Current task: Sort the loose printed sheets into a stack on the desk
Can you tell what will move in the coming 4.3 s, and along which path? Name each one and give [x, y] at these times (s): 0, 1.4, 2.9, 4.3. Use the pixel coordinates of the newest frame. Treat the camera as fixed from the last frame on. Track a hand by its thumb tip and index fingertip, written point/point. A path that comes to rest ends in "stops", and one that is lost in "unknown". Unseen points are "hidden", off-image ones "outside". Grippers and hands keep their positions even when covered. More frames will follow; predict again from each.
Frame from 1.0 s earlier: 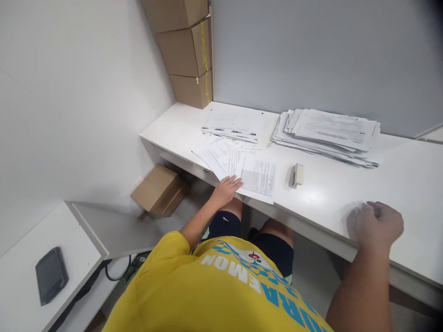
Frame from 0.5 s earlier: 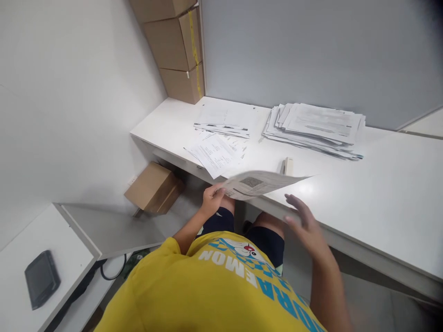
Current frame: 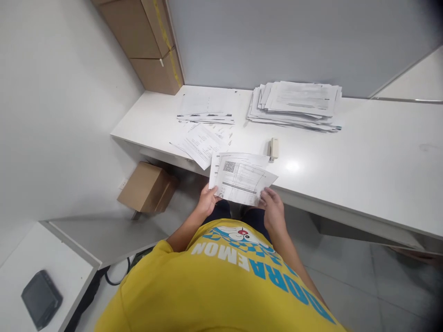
printed sheets with QR code: [241, 180] [250, 182] [250, 188] [305, 174]
left hand: [219, 186]/[219, 181] [232, 189]/[229, 195] [227, 188]/[226, 193] [271, 164]/[281, 154]
right hand: [264, 191]/[266, 189] [274, 199]/[279, 189] [272, 200]/[271, 193] [337, 183]/[336, 177]

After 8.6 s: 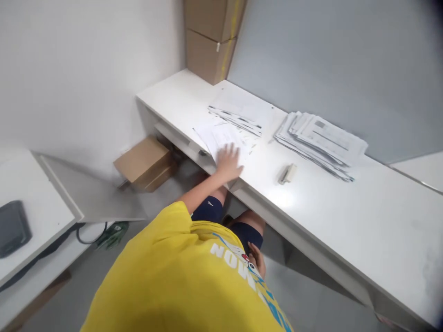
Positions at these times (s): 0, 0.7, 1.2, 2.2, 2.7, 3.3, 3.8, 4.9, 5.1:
printed sheets with text blocks: [220, 139] [230, 143] [237, 157] [271, 194] [275, 204] [286, 201] [302, 195] [323, 200] [323, 201]
small beige stapler: [288, 174] [288, 174] [288, 174] [288, 174] [288, 174] [288, 174] [288, 174] [293, 165] [293, 164]
left hand: [244, 168]/[242, 149] [218, 163]/[225, 159] [229, 174]/[235, 174] [229, 173]/[228, 176] [245, 187]/[237, 195] [253, 179]/[244, 186] [264, 172]/[262, 172] [283, 176]/[295, 173] [283, 177]/[296, 172]

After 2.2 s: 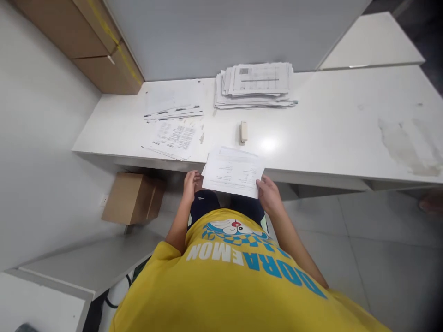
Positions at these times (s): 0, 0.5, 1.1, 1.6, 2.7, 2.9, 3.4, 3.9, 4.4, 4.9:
printed sheets with text blocks: [233, 172] [241, 177] [244, 172] [254, 156] [272, 150] [273, 151] [274, 153] [275, 153] [275, 154] [288, 150]
left hand: [196, 171]/[198, 173] [215, 175]/[215, 184] [216, 165]/[213, 175] [223, 151]/[222, 151] [239, 145]/[247, 135] [240, 146]/[247, 134] [239, 147]/[248, 134] [239, 148]/[248, 135] [238, 148]/[249, 136] [240, 149]/[248, 133]
right hand: [256, 180]/[254, 175] [267, 178]/[265, 173] [271, 172]/[271, 170] [278, 155]/[277, 152] [297, 150]/[296, 147] [299, 152]/[298, 148] [300, 157]/[299, 153] [301, 158]/[300, 153] [303, 158]/[300, 152] [315, 154]/[318, 150]

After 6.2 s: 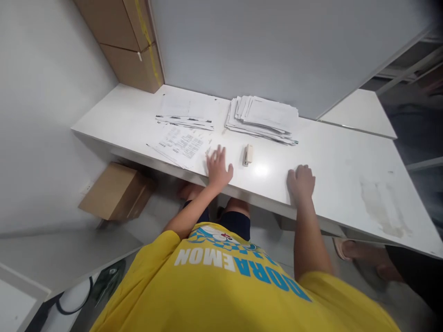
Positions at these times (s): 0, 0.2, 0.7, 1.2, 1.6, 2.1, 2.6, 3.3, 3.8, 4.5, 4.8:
printed sheet with dense tables: [184, 145] [182, 145] [199, 163] [207, 166] [218, 171] [237, 190] [239, 195] [244, 195] hidden hidden hidden
faintly printed white sheets: hidden hidden [159, 162] [159, 162] [159, 162] [159, 162] [198, 165] [252, 182] [267, 198] [331, 196] [278, 195]
left hand: [228, 163]/[224, 146] [194, 163]/[187, 150] [189, 182]/[198, 176] [190, 174]/[188, 161] [193, 175]/[196, 170] [197, 171]/[191, 163] [195, 166]/[194, 160] [209, 181]/[218, 173] [242, 221]/[249, 206] [220, 167]/[221, 155] [218, 167]/[221, 156]
right hand: [293, 170]/[297, 165] [280, 196]/[281, 189] [218, 199]/[216, 195] [215, 190]/[217, 188] [223, 189]/[225, 190] [246, 210]/[245, 211] [251, 212]/[250, 214] [251, 209]/[249, 210] [252, 202]/[247, 199] [268, 186]/[262, 185] [263, 190]/[261, 189]

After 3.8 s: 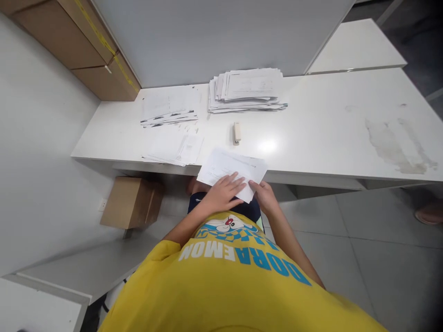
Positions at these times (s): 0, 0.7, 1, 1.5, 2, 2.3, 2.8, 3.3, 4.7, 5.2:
faintly printed white sheets: [232, 172] [231, 156] [234, 167] [245, 161] [247, 159] [265, 155] [264, 154] [261, 155] [247, 77] [250, 87]
left hand: [243, 201]/[247, 185] [209, 155]/[207, 143] [209, 155]/[209, 144] [221, 152]/[223, 143] [220, 151]/[223, 141] [228, 145]/[235, 136] [228, 146]/[236, 141] [228, 147]/[237, 141] [240, 140]/[239, 148] [241, 138]/[250, 130]
right hand: [249, 180]/[246, 179] [257, 161]/[253, 161] [258, 166]/[257, 165] [266, 153]/[267, 158] [267, 151]/[267, 155] [281, 149]/[282, 154] [281, 149]/[280, 154] [283, 149]/[282, 156] [261, 73]/[262, 77] [274, 131]/[288, 121]

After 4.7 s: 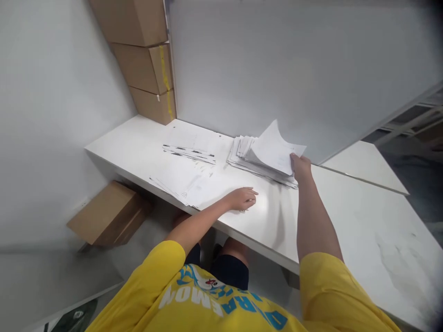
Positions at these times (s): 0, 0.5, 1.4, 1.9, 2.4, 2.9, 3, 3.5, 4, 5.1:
white sheets with small stamp: [197, 188] [197, 188] [215, 221] [235, 236] [242, 241] [250, 232] [254, 226] [257, 217] [257, 236] [275, 233]
left hand: [253, 201]/[250, 209] [255, 200]/[266, 196] [203, 244]/[215, 242] [197, 224]/[199, 220] [197, 212]/[194, 226] [170, 187]/[158, 179] [186, 194]/[172, 182] [227, 207]/[224, 207] [228, 211]/[232, 203] [240, 210]/[255, 202]
right hand: [287, 150]/[286, 153] [288, 207]/[303, 202] [226, 236]/[218, 224] [248, 250]/[249, 244] [260, 246]/[260, 242] [269, 234]/[268, 237] [272, 232]/[272, 231] [281, 230]/[274, 228] [280, 235]/[278, 242] [302, 240]/[307, 228]

